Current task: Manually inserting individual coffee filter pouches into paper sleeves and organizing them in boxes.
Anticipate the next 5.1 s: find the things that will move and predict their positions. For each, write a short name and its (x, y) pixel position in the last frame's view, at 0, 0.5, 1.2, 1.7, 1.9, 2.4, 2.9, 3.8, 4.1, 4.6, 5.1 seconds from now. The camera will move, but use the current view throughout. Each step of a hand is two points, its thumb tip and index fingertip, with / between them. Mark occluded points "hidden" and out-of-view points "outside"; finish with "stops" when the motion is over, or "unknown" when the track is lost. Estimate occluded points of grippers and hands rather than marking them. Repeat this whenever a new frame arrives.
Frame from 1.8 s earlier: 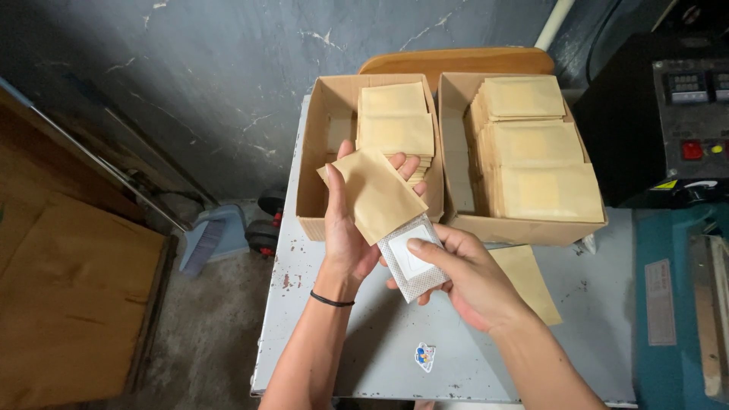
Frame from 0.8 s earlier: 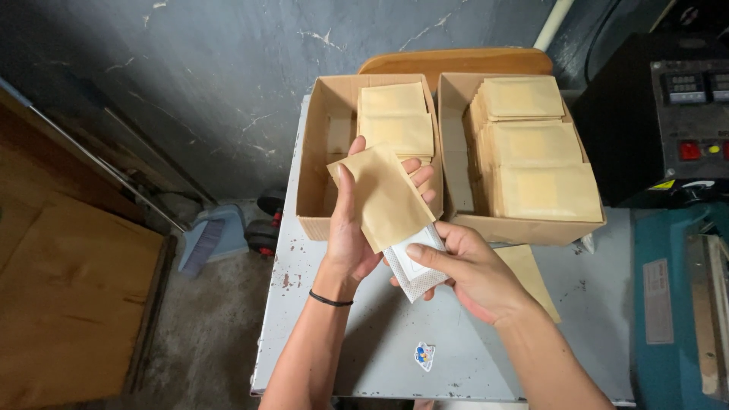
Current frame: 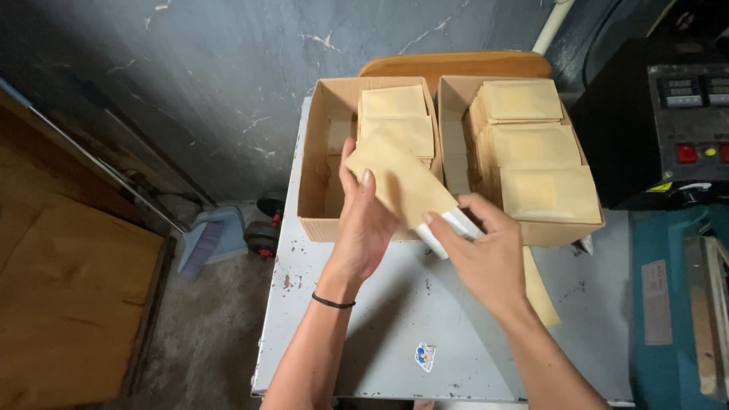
kraft paper sleeve: (400, 182) (366, 197) (370, 194) (375, 196) (376, 196) (377, 198) (376, 196) (386, 193) (422, 195) (456, 172) (457, 172)
white coffee filter pouch: (445, 229) (394, 243) (395, 238) (393, 238) (395, 237) (394, 239) (394, 237) hidden hidden hidden hidden
left hand: (368, 170)/(352, 138) (346, 174)/(338, 154) (346, 170)/(348, 145) (352, 172)/(357, 147) (353, 171)/(358, 146) (358, 172)/(362, 145) (358, 172)/(366, 145) (375, 172)/(394, 150) (422, 190)/(431, 193) (446, 209)/(442, 223) (450, 208)/(444, 222)
right hand: (430, 221)/(439, 216) (414, 238)/(393, 229) (410, 237)/(404, 240) (406, 230)/(398, 229) (406, 232)/(399, 231) (411, 227)/(399, 228) (410, 227)/(402, 226) (441, 230)/(420, 233) (430, 227)/(432, 240) (461, 205)/(459, 227) (461, 204)/(460, 230)

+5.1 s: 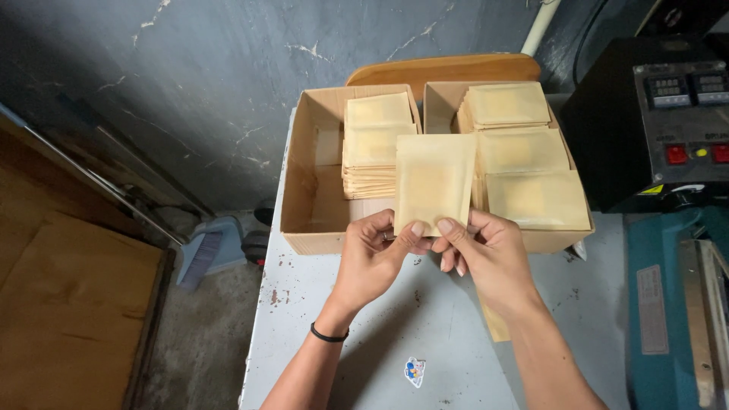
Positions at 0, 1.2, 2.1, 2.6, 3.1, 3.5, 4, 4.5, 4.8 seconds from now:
kraft paper sleeve: (434, 184) (432, 191) (415, 227) (410, 217) (388, 186) (375, 141) (378, 147) (380, 144) (383, 142)
left hand: (427, 222)/(423, 236) (415, 222)/(418, 236) (415, 219)/(398, 220) (390, 208)/(385, 212) (371, 175)/(361, 179) (356, 136)/(346, 137) (372, 134)/(345, 125) (352, 133)/(347, 120) (362, 145)/(359, 145)
right hand: (441, 216)/(441, 243) (438, 220)/(440, 241) (454, 218)/(456, 233) (441, 220)/(449, 206) (433, 174)/(443, 169) (420, 135)/(424, 128) (415, 146)/(406, 129) (414, 148)/(406, 130) (409, 157)/(414, 161)

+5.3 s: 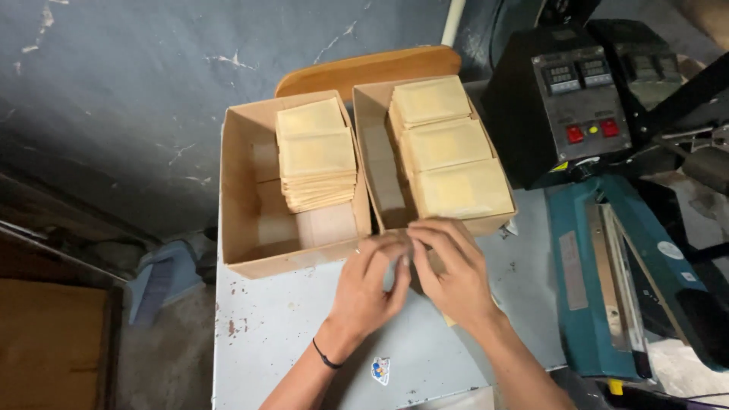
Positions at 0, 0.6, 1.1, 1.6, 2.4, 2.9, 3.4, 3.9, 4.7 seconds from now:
white coffee filter pouch: hidden (513, 229) (513, 229) (502, 235) (481, 247) (406, 272) (410, 275) (448, 295) (563, 271)
left hand: (405, 258)/(410, 245) (438, 302)/(440, 284) (444, 285)/(449, 260) (501, 264)/(507, 236) (431, 259)/(425, 228) (393, 254)/(396, 254) (383, 248)/(394, 261) (444, 297)/(437, 296) (573, 268)/(555, 270)
right hand: (414, 238)/(405, 234) (450, 280)/(446, 278) (532, 246)/(533, 229) (503, 234)/(504, 216) (516, 237)/(503, 236) (414, 252)/(413, 256) (419, 255)/(416, 258) (451, 261)/(447, 266) (604, 300)/(603, 284)

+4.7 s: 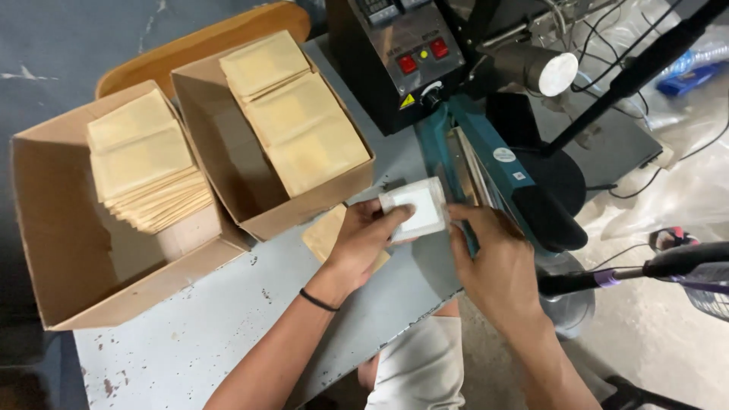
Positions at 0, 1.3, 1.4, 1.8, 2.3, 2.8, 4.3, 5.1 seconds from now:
white coffee filter pouch: (415, 210) (459, 198) (457, 198) (458, 198) (464, 198) (464, 197) (408, 211) (237, 278)
teal heat sealer arm: (511, 169) (504, 189) (502, 191) (502, 193) (501, 194) (501, 195) (490, 162) (490, 162)
left hand: (422, 204)/(414, 209) (457, 198)/(453, 207) (457, 198)/(454, 205) (458, 198)/(460, 200) (451, 185)/(457, 194) (453, 186)/(457, 193) (406, 209)/(392, 224) (243, 271)/(248, 276)
right hand: (455, 226)/(450, 210) (527, 262)/(537, 267) (525, 262)/(533, 269) (522, 263)/(533, 273) (556, 300)/(530, 274) (546, 281)/(534, 282) (422, 245)/(446, 206) (271, 255)/(279, 261)

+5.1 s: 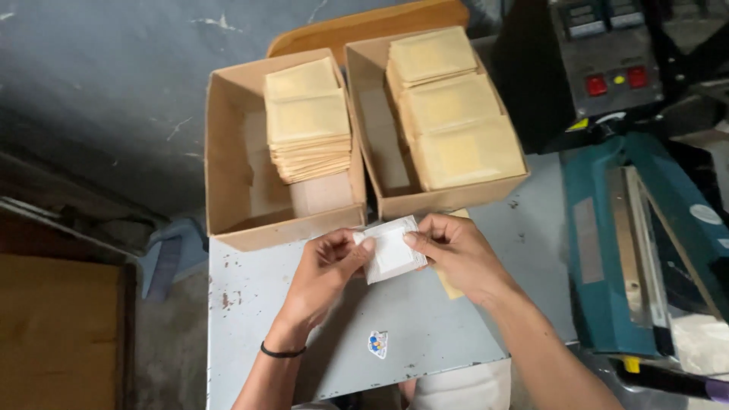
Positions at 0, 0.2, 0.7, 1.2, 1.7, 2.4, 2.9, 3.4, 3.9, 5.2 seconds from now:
kraft paper sleeve: (452, 273) (452, 273) (452, 273) (452, 273) (452, 253) (394, 265) (328, 219) (322, 207) (326, 191) (320, 204)
white coffee filter pouch: (391, 249) (377, 248) (387, 266) (383, 260) (379, 270) (356, 285) stops
left hand: (378, 244)/(376, 249) (357, 235)/(360, 241) (381, 272)/(378, 260) (396, 270)/(381, 251) (381, 286)/(367, 253) (368, 256)/(368, 256) (283, 214)/(290, 216) (266, 210)/(275, 215) (317, 235)/(320, 221) (325, 242)/(319, 238)
right hand: (406, 237)/(410, 246) (396, 242)/(406, 250) (399, 244)/(403, 254) (389, 272)/(392, 244) (435, 258)/(479, 225) (398, 251)/(402, 249) (351, 211)/(357, 193) (362, 205)/(371, 217) (363, 204)/(382, 218) (359, 215)/(368, 213)

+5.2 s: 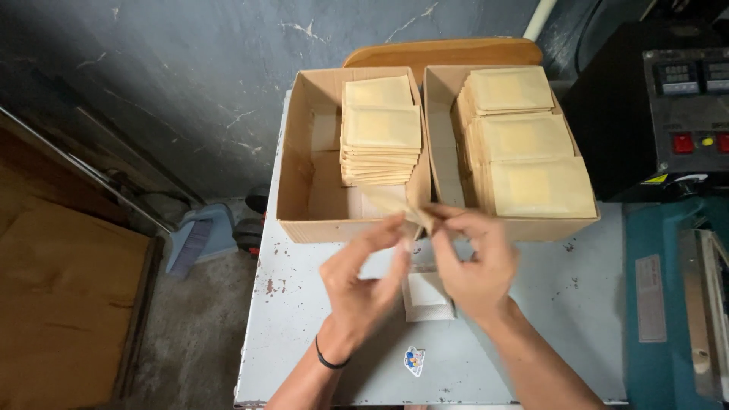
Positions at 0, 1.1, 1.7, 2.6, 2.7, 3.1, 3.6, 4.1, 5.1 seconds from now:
kraft paper sleeve: (401, 208) (426, 201) (405, 203) (343, 223) (342, 224) (339, 227) (344, 236) (338, 232) (329, 221)
white coffee filter pouch: (427, 293) (427, 293) (427, 293) (427, 293) (427, 293) (427, 293) (425, 295) (415, 293) (411, 276)
left hand: (407, 245)/(401, 239) (367, 216)/(373, 226) (341, 208)/(344, 201) (299, 206)/(306, 173) (303, 204)/(308, 173) (304, 203)/(312, 173) (307, 205)/(359, 184) (309, 209)/(317, 172) (296, 200)/(296, 169)
right hand: (436, 225)/(448, 224) (476, 198)/(467, 210) (452, 210)/(456, 212) (366, 290)/(369, 267) (365, 288)/(372, 266) (389, 281)/(374, 266) (418, 299)/(460, 269) (403, 312)/(439, 272) (401, 273)/(393, 265)

